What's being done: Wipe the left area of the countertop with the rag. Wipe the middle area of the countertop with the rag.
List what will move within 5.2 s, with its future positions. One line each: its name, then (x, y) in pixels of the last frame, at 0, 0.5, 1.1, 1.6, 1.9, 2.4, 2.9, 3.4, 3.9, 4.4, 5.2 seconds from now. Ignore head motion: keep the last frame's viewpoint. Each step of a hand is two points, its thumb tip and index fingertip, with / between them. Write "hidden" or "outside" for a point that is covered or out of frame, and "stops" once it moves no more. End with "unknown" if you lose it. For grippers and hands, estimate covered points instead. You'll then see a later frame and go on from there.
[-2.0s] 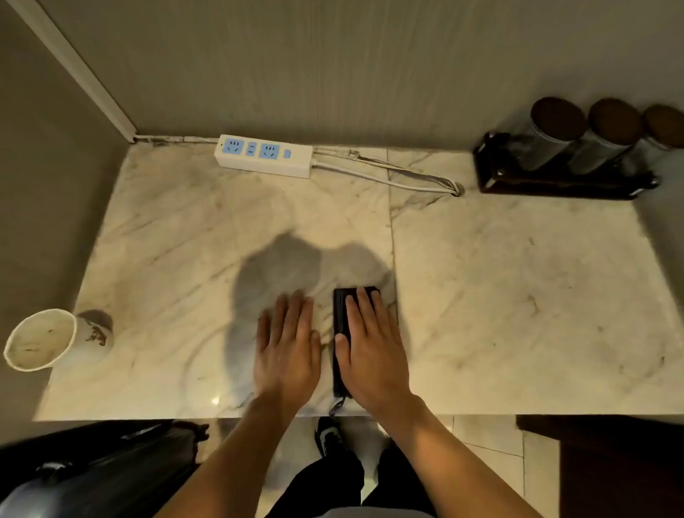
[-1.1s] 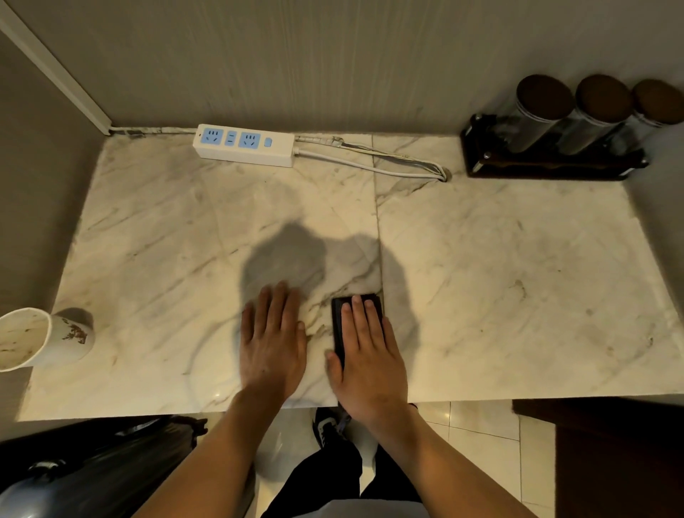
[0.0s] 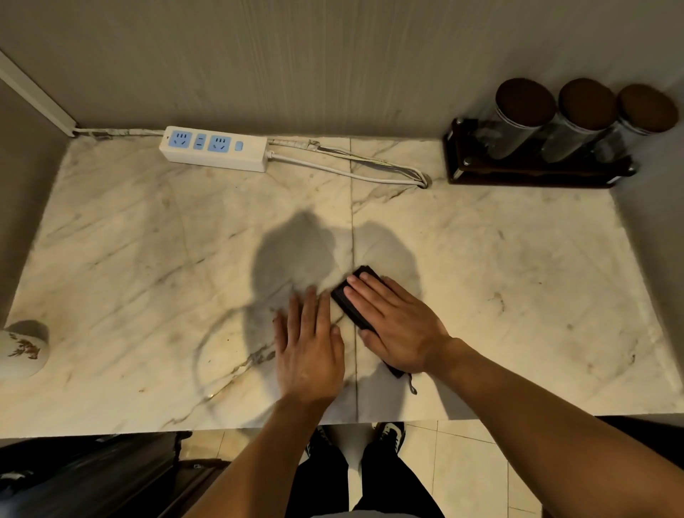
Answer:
black folded rag: (379, 320) (378, 273) (396, 231) (411, 263) (419, 298) (428, 358) (462, 368) (463, 325) (452, 276) (454, 231) (477, 266)
left hand: (333, 325)/(320, 293) (337, 328)/(322, 294) (338, 329)/(323, 294) (337, 330)/(323, 294) (339, 326)/(322, 290) (342, 327)/(323, 292) (381, 323)/(361, 288) (388, 319)/(364, 289) (388, 318)/(365, 289) (391, 313)/(364, 287) (389, 319)/(366, 291)
right hand: (361, 326)/(352, 284) (359, 276)/(355, 234) (381, 221)/(406, 194) (399, 251)/(433, 229) (408, 284)/(440, 263) (411, 345)/(441, 317) (443, 371)/(435, 326) (446, 331)/(429, 290) (436, 279)/(426, 240) (439, 221)/(451, 188) (463, 250)/(502, 234)

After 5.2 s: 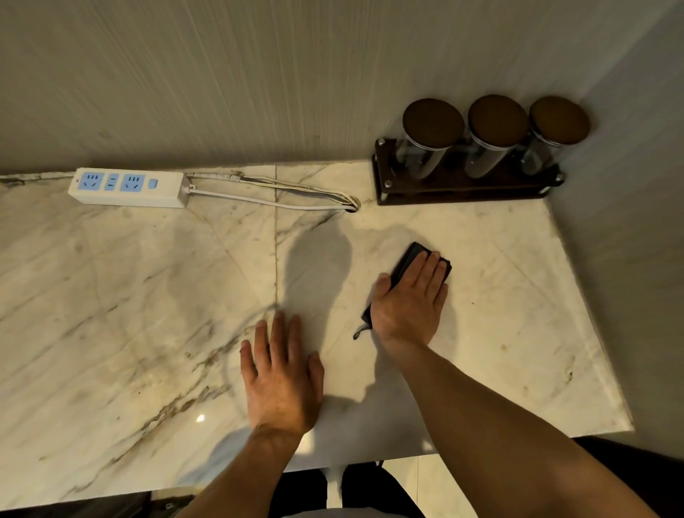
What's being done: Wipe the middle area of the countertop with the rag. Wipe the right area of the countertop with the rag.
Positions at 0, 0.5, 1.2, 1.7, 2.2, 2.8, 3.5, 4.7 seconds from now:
black folded rag: (406, 290) (414, 349) (441, 403) (455, 380) (452, 312) (449, 252) (465, 272) (499, 403)
left hand: (312, 355)/(291, 325) (312, 355)/(290, 323) (346, 360)/(326, 325) (374, 351)/(352, 318) (375, 348)/(355, 316) (373, 349)/(352, 315) (373, 349)/(354, 318) (392, 353)/(373, 318)
right hand: (390, 275)/(430, 256) (399, 335)/(439, 313) (419, 400)/(430, 352) (437, 383)/(427, 336) (433, 314)/(429, 271) (432, 245)/(441, 209) (457, 258)/(490, 242) (480, 391)/(502, 351)

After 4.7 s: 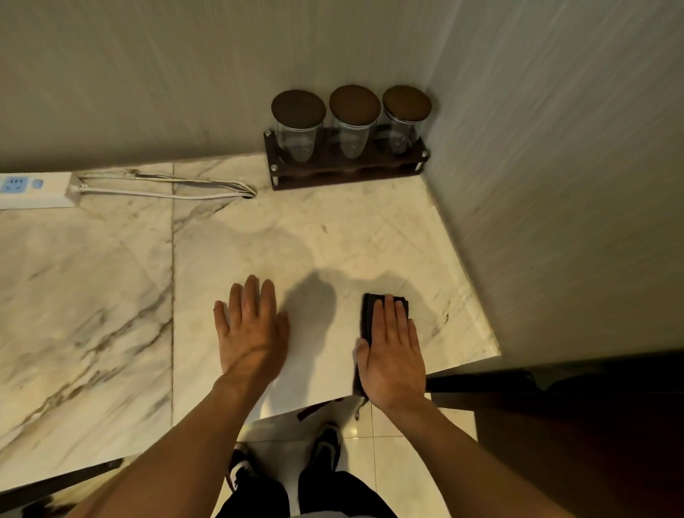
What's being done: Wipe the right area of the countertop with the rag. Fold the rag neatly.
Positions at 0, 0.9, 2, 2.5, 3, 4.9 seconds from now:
black folded rag: (383, 346) (387, 282) (381, 214) (398, 223) (416, 259) (385, 449)
left hand: (283, 314)/(267, 287) (319, 310)/(301, 284) (320, 309)/(300, 283) (318, 310)/(301, 284) (317, 309)/(299, 286) (342, 369)/(347, 385)
right hand: (365, 337)/(383, 301) (373, 287)/(360, 251) (369, 204)/(381, 179) (392, 211)/(417, 195) (412, 249)/(438, 231) unknown

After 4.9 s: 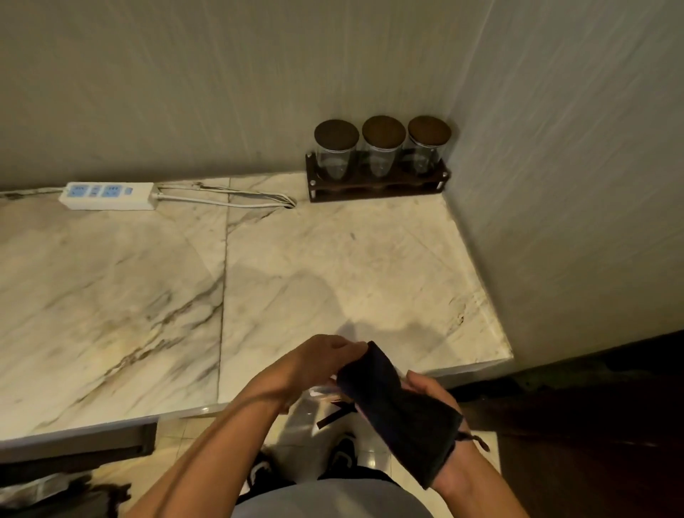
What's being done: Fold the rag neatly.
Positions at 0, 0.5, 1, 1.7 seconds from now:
black folded rag: (398, 413) (302, 398) (205, 364) (178, 345)
left hand: (364, 343)/(367, 360) (262, 370)/(267, 367) (169, 380)/(180, 366) (160, 374)/(146, 375)

